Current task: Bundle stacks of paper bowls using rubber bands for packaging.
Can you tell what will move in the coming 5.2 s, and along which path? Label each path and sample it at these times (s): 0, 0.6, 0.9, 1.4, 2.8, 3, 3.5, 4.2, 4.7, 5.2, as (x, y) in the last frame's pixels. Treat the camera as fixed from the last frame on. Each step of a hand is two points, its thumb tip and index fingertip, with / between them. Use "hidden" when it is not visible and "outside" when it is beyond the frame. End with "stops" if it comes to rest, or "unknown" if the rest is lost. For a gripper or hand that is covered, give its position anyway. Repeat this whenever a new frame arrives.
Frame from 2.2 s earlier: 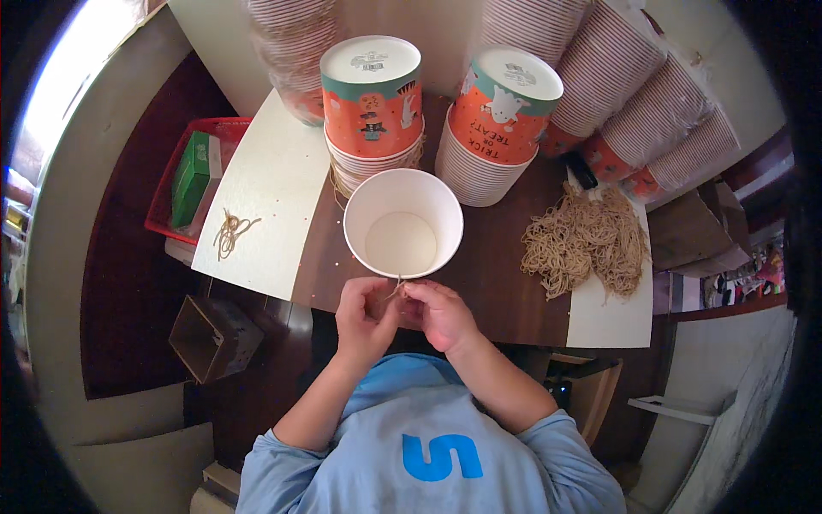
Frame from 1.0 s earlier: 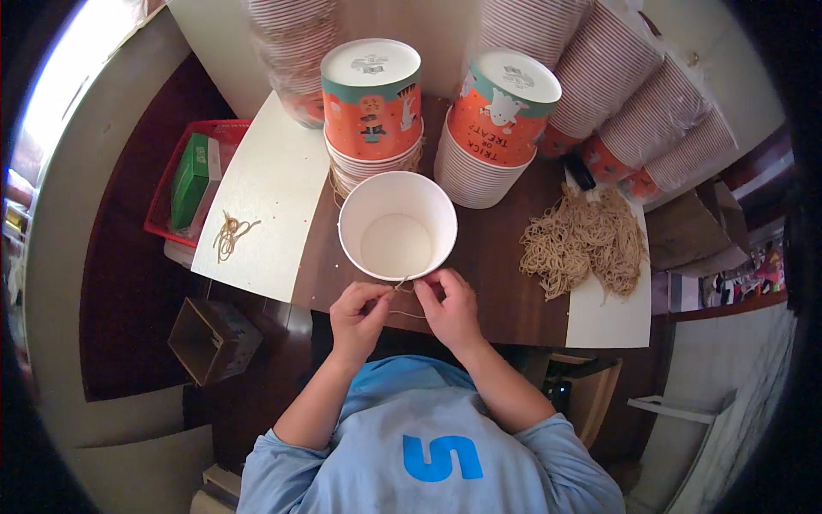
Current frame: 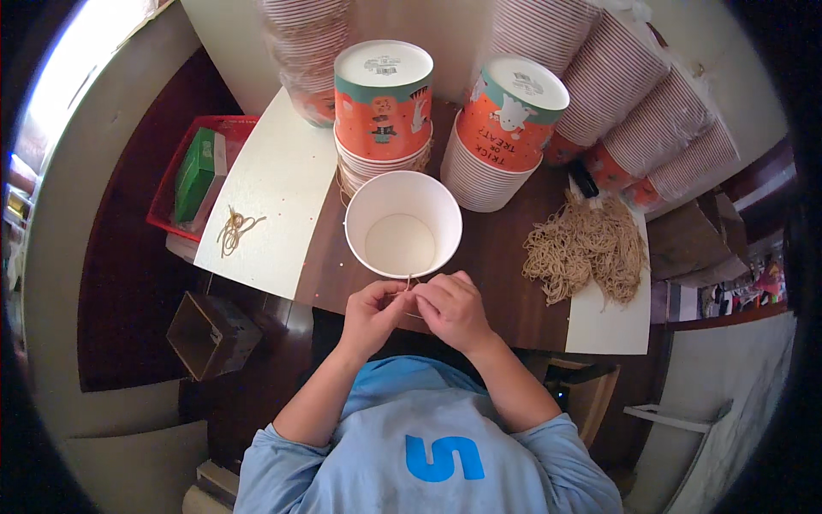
orange Halloween paper bucket: (403, 225) (403, 225) (405, 227) (403, 227) (477, 241) (477, 241) (477, 241) (477, 241) (477, 241) (466, 267)
piece of tan twine: (410, 287) (409, 291) (414, 290) (408, 311) (440, 277) (439, 293) (447, 302) (512, 281) (524, 276) (498, 284)
left hand: (408, 294)/(408, 287) (395, 293)/(401, 295) (399, 296)/(403, 299) (405, 322)/(404, 321) (431, 267)/(439, 288) (422, 294)/(436, 313) (436, 314)/(438, 333) (436, 309)/(441, 324) (435, 294)/(437, 284) (438, 225)/(445, 208)
right hand: (420, 296)/(419, 292) (426, 293)/(427, 287) (431, 289)/(432, 282) (411, 307)/(405, 291) (431, 289)/(423, 266) (457, 284)/(453, 279) (446, 326)/(432, 274) (452, 314)/(451, 307) (468, 292)/(473, 287) (498, 242)/(500, 241)

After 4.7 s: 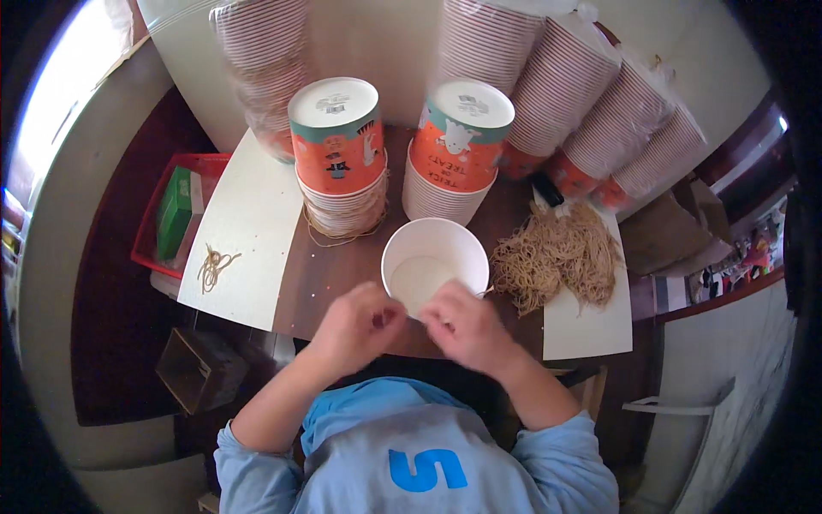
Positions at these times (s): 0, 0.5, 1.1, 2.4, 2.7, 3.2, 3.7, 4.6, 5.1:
orange Halloween paper bucket: (435, 263) (429, 289) (430, 318) (414, 334) (414, 337) (417, 322) (435, 307) (436, 308) (431, 273)
piece of tan twine: (482, 293) (463, 302) (472, 332) (442, 357) (443, 361) (442, 338) (486, 308) (478, 311) (383, 313)
left hand: (396, 317)/(397, 308) (400, 251)/(406, 234) (379, 300)/(394, 279) (372, 300)/(376, 292) (377, 298)/(377, 298) (381, 299)/(369, 289) (372, 306)/(379, 300) (372, 306)/(376, 296) (360, 319)/(364, 324)
right hand: (429, 313)/(433, 308) (459, 262)/(462, 260) (468, 287)/(470, 286) (460, 310)/(466, 312) (457, 316)/(465, 317) (453, 290)/(457, 290) (405, 303)/(407, 300) (393, 300)/(395, 300) (427, 302)/(421, 285)

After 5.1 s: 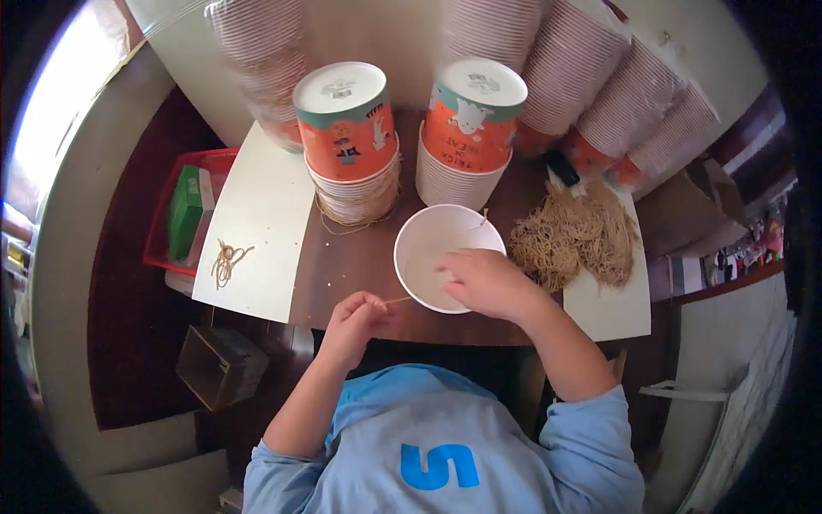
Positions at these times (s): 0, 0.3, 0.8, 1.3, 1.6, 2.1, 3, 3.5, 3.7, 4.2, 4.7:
orange Halloween paper bucket: (448, 257) (435, 271) (430, 275) (430, 275) (429, 277) (377, 255) (369, 262) (368, 261) (368, 262) (372, 263) (366, 258)
piece of tan twine: (401, 299) (409, 307) (390, 303) (392, 310) (392, 322) (391, 309) (390, 320) (391, 320) (388, 318) stops
left hand: (378, 307)/(382, 311) (374, 313)/(380, 315) (385, 313)/(389, 307) (382, 317)/(382, 312) (377, 321)/(373, 317) (389, 320)/(385, 318) (386, 329)/(383, 324) (395, 335)/(388, 326) (388, 330)/(382, 327) (379, 328)/(374, 328) (386, 330)/(386, 321)
right hand: (445, 287)/(439, 270) (453, 297)/(457, 292) (395, 274)/(396, 265) (405, 313)/(403, 306) (398, 338)/(404, 338) (404, 316)/(399, 313) (401, 306)/(389, 315) (398, 307)/(390, 312) (400, 310)/(392, 311) (409, 323)/(413, 314) (400, 330)/(401, 322)

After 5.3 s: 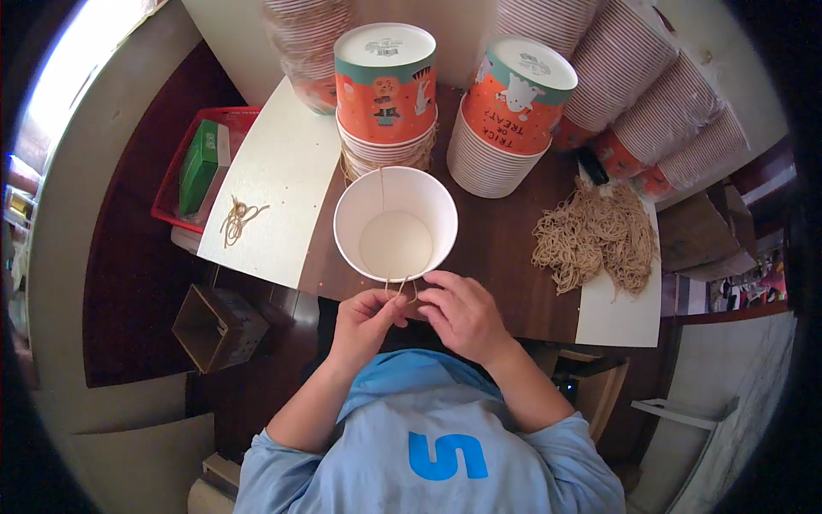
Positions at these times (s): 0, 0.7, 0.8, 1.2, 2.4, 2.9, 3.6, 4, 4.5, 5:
orange Halloween paper bucket: (396, 225) (397, 227) (397, 227) (397, 227) (415, 240) (419, 243) (340, 38) (390, 80) stops
orange Halloween paper bucket: (519, 96) (519, 96) (519, 96) (519, 96) (519, 96) (519, 96) (519, 96) (519, 96) (518, 94) (564, 28)
piece of tan twine: (399, 292) (398, 293) (398, 293) (399, 294) (349, 236) (407, 279) hidden hidden hidden hidden
left hand: (401, 300)/(405, 302) (400, 305)/(401, 304) (399, 304)/(400, 304) (392, 301)/(392, 309) (323, 257)/(329, 272) (394, 302)/(391, 305) (350, 124)/(250, 55) (393, 131)/(343, 80) (412, 264)/(398, 227) (411, 259)/(395, 228)
right hand: (428, 306)/(431, 297) (424, 309)/(425, 299) (426, 309)/(426, 297) (429, 304)/(432, 298) (414, 303)/(416, 301) (444, 201)/(445, 171) (441, 106)/(445, 37) (426, 125)/(435, 87) (526, 104)/(540, 86) (601, 51)/(612, 38)

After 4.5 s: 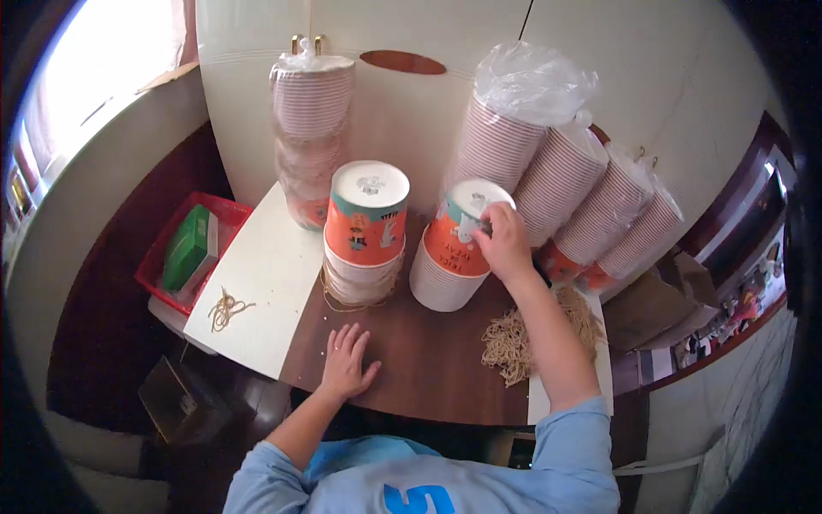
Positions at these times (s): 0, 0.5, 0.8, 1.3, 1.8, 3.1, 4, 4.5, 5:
orange Halloween paper bucket: (469, 227) (502, 181) (602, 200) (430, 337) (440, 340) stops
piece of tan twine: hidden hidden hidden hidden hidden (533, 281) (481, 413) (443, 393) (451, 396)
left hand: (378, 365)/(367, 334) (378, 361)/(364, 334) (377, 361)/(364, 334) (371, 356)/(363, 333) (369, 359)/(366, 335) (365, 356)/(362, 339) (431, 425)/(438, 438) (423, 425)/(430, 440) (409, 417)/(421, 432)
right hand: (475, 234)/(487, 218) (532, 191)/(542, 178) (652, 261)/(652, 244) (467, 349)/(456, 346) (481, 363)/(477, 364) (562, 277)/(557, 280) (499, 408)/(500, 406) (424, 439)/(416, 409) (435, 430)/(436, 426)

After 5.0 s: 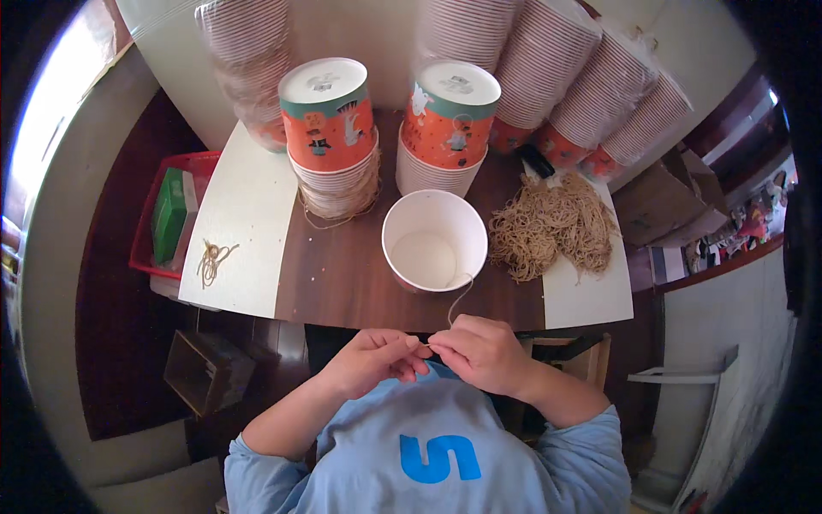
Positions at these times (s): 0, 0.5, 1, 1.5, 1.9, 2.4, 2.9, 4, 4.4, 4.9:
orange Halloween paper bucket: (434, 242) (434, 242) (434, 242) (429, 242) (407, 276) (399, 277) (398, 274) stops
piece of tan twine: (452, 307) (455, 303) (456, 327) (570, 239) (553, 256) (413, 251) (448, 273) (452, 285) (390, 319) (461, 252)
left hand: (409, 338)/(426, 353) (418, 361)/(422, 364) (419, 416)/(434, 407) (391, 208)/(392, 200) (362, 287)/(349, 263) (337, 272)/(335, 263) (340, 264)/(345, 256) (374, 311)/(382, 325) (380, 331)/(381, 322) (341, 295)/(346, 270)
right hand: (440, 351)/(439, 346) (436, 360)/(437, 356) (463, 409)/(461, 403) (727, 214)/(719, 213) (695, 234)/(701, 223) (409, 256)/(410, 255) (361, 258)/(365, 262) (392, 321)/(388, 315) (396, 322)/(395, 316) (368, 277)/(368, 282)

